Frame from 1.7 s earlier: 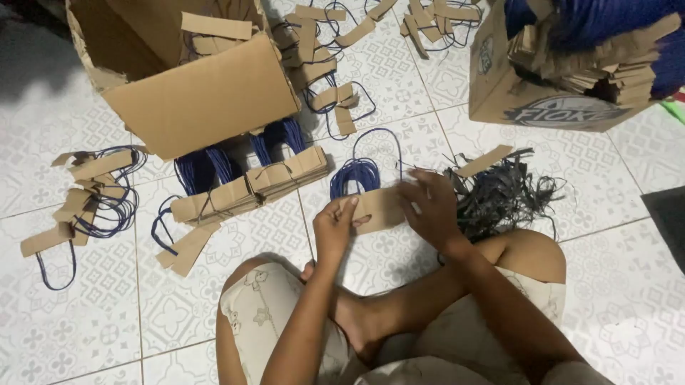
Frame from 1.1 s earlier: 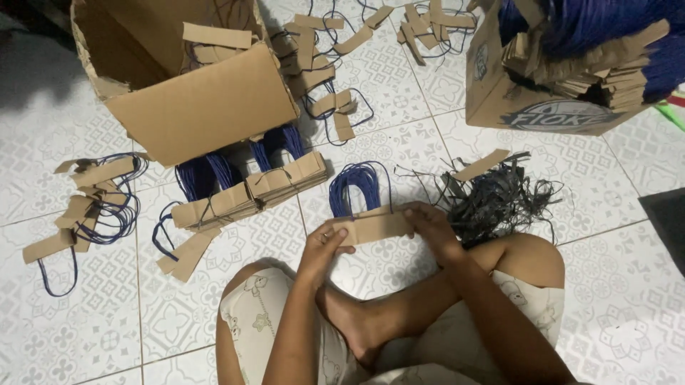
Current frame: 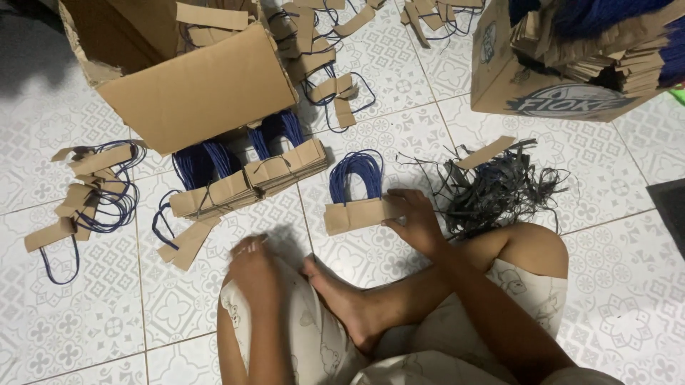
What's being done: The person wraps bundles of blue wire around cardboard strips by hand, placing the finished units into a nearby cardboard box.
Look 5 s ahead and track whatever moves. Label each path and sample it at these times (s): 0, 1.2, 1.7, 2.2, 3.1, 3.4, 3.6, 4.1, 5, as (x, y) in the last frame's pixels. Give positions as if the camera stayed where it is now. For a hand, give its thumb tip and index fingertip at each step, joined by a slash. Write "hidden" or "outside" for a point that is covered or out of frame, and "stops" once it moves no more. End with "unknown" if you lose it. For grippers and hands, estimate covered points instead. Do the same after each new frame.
left hand: (266, 243)/(264, 239) (249, 303)/(238, 283) (382, 223)/(364, 188) (376, 228)/(361, 195) (375, 227)/(361, 197) (377, 225)/(361, 196) (397, 220)/(366, 176) (313, 189)/(326, 201) (343, 215)/(337, 204)
right hand: (385, 223)/(382, 198) (377, 224)/(380, 191) (376, 227)/(376, 193) (380, 224)/(389, 181) (380, 209)/(388, 174) (411, 174)/(405, 181) (412, 171)/(403, 184) (405, 166)/(399, 184) (374, 220)/(364, 210)

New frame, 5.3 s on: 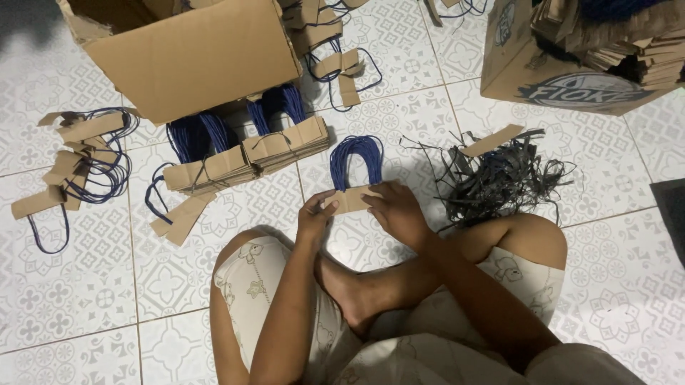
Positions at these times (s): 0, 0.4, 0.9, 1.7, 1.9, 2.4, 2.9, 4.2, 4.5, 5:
cardboard strip with blue cord loop: (352, 86) (352, 86) (352, 86) (352, 86) (352, 86) (367, 105) (373, 99) (369, 207) (368, 202) (374, 198)
left hand: (339, 203)/(334, 192) (345, 204)/(337, 186) (375, 221)/(365, 183) (383, 209)/(366, 179) (379, 212)/(364, 182) (402, 201)/(373, 158) (369, 174)/(365, 164) (353, 210)/(348, 202) (362, 203)/(349, 201) (363, 208)/(354, 210)
right hand: (371, 208)/(361, 198) (371, 210)/(358, 191) (384, 208)/(385, 176) (385, 114)/(385, 105) (370, 107)/(357, 82) (390, 118)/(388, 115) (385, 135)/(383, 117) (391, 211)/(379, 197) (381, 210)/(392, 198) (392, 196)/(393, 199)

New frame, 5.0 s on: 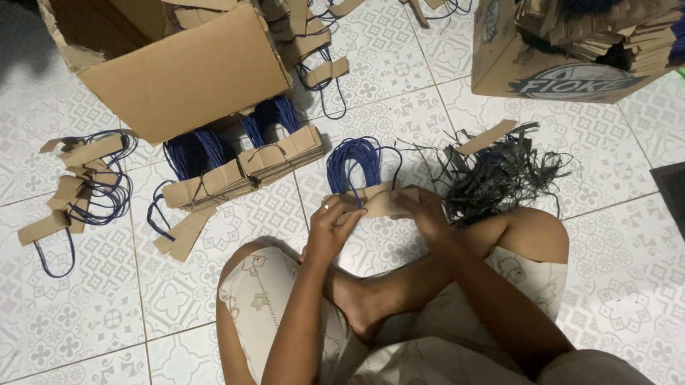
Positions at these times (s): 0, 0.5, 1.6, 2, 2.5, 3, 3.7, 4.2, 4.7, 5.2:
cardboard strip with blue cord loop: (377, 199) (363, 198) (355, 214) (353, 212) (352, 202) (358, 208) (359, 213) (347, 199) (356, 199) (362, 194)
left hand: (366, 209)/(358, 211) (362, 212)/(344, 219) (368, 231)/(363, 226) (362, 231)/(358, 220) (348, 202)/(349, 200) (371, 214)/(365, 198) (359, 203)/(362, 214) (342, 196)/(347, 185) (339, 193)/(345, 186) (348, 198)/(338, 191)
right hand: (395, 196)/(396, 199) (384, 195)/(387, 195) (416, 167)/(408, 175) (410, 167)/(404, 168) (410, 165)/(405, 167) (410, 166)/(409, 163) (401, 168)/(403, 168) (369, 213)/(373, 200) (395, 203)/(390, 195) (401, 186)/(389, 184)

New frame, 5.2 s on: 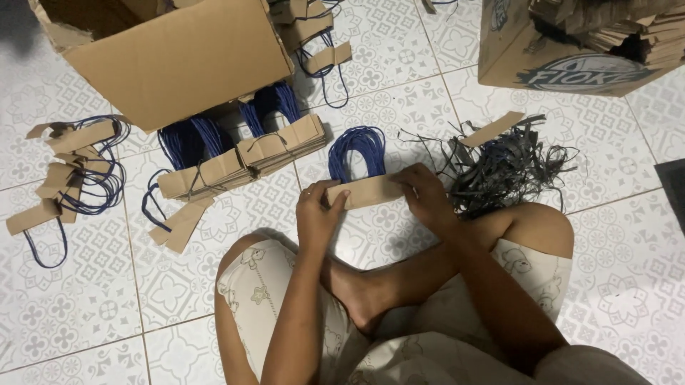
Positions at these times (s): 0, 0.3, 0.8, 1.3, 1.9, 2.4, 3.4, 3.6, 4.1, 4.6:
left hand: (349, 193)/(338, 185) (348, 197)/(340, 189) (384, 203)/(378, 177) (373, 213)/(365, 183) (363, 189)/(364, 182) (372, 215)/(364, 182) (367, 205)/(365, 193) (370, 208)/(367, 190) (366, 198)/(366, 186) (366, 203)/(367, 183)
right hand: (403, 181)/(391, 178) (399, 182)/(387, 182) (386, 195)/(384, 184) (385, 207)/(383, 176) (387, 208)/(386, 177) (392, 201)/(386, 178) (349, 163)/(352, 161) (350, 159)/(350, 160) (376, 119)/(368, 110) (370, 146)/(373, 142)

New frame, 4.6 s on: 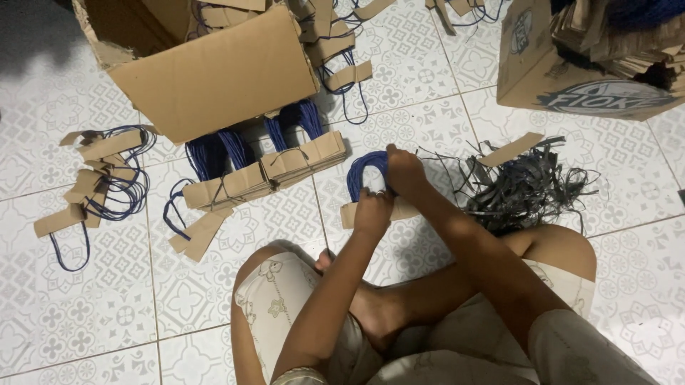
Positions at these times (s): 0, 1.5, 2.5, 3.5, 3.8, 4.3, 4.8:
left hand: (382, 217)/(384, 197) (380, 206)/(385, 200) (368, 244)/(362, 201) (330, 194)/(338, 203) (327, 194)/(338, 204) (332, 197)/(343, 208) (337, 198)/(327, 197)
right hand: (389, 160)/(392, 156) (391, 174)/(399, 168) (405, 227)/(404, 193) (434, 178)/(427, 186) (423, 172)/(418, 185) (410, 178)/(410, 189) (419, 178)/(421, 179)

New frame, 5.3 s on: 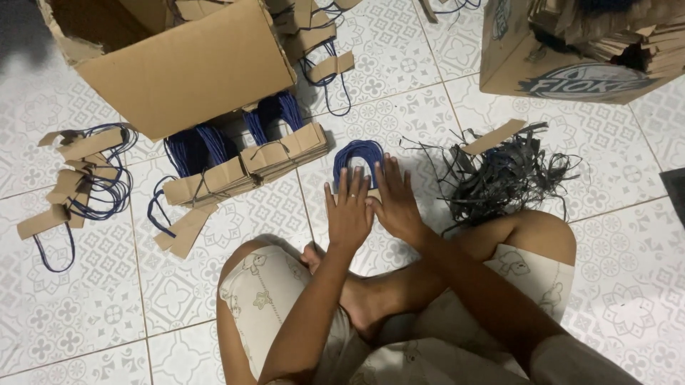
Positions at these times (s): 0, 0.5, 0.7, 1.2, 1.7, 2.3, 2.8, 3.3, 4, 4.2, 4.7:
cardboard strip with blue cord loop: (333, 71) (333, 71) (333, 71) (329, 65) (348, 56) (359, 72) (362, 200) (356, 189) (371, 198) (370, 198) (371, 187)
left hand: (370, 200)/(367, 177) (373, 195)/(367, 171) (347, 179)/(346, 160) (335, 168)/(341, 162) (327, 173)/(334, 167) (321, 182)/(306, 163) (348, 190)/(340, 186) (338, 188)/(330, 174) (355, 208)/(357, 203) (356, 212)/(357, 202) (354, 202)/(336, 168)
right hand: (365, 197)/(376, 164) (395, 164)/(391, 146) (392, 119)/(387, 117) (344, 122)/(338, 114) (370, 90)/(365, 82) (403, 147)/(394, 142) (408, 167)/(404, 130) (377, 196)/(384, 178) (388, 191)/(388, 194) (390, 193)/(391, 196) (396, 188)/(394, 186)

